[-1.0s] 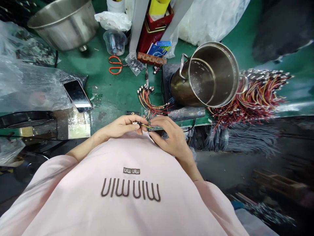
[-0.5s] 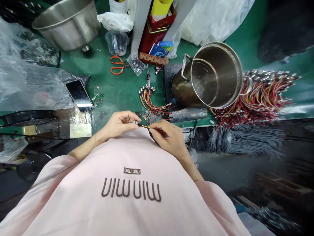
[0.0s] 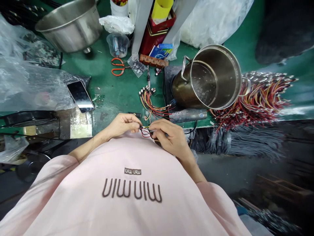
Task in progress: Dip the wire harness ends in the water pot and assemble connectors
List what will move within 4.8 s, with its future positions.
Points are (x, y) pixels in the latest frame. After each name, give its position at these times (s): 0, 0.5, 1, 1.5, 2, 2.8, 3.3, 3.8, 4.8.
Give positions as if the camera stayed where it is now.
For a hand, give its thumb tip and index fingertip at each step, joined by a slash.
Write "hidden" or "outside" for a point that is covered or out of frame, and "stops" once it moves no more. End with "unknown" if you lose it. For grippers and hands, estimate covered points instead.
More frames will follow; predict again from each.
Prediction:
small multicolored wire harness with connectors: (145, 130) (144, 130) (143, 130) (143, 124) (143, 123) (141, 121) stops
left hand: (142, 127)/(140, 126) (142, 128)/(141, 126) (142, 126)/(140, 125) (140, 122)/(143, 119) (142, 121)/(141, 120) (136, 114)/(136, 116) (140, 119)/(140, 116) (140, 115)/(135, 122) (140, 116)/(139, 121)
right hand: (156, 129)/(149, 131) (150, 132)/(149, 135) (150, 132)/(147, 134) (150, 127)/(149, 130) (148, 124)/(146, 126) (148, 124)/(146, 125) (145, 124)/(146, 126) (146, 124)/(144, 127) (142, 126)/(140, 119)

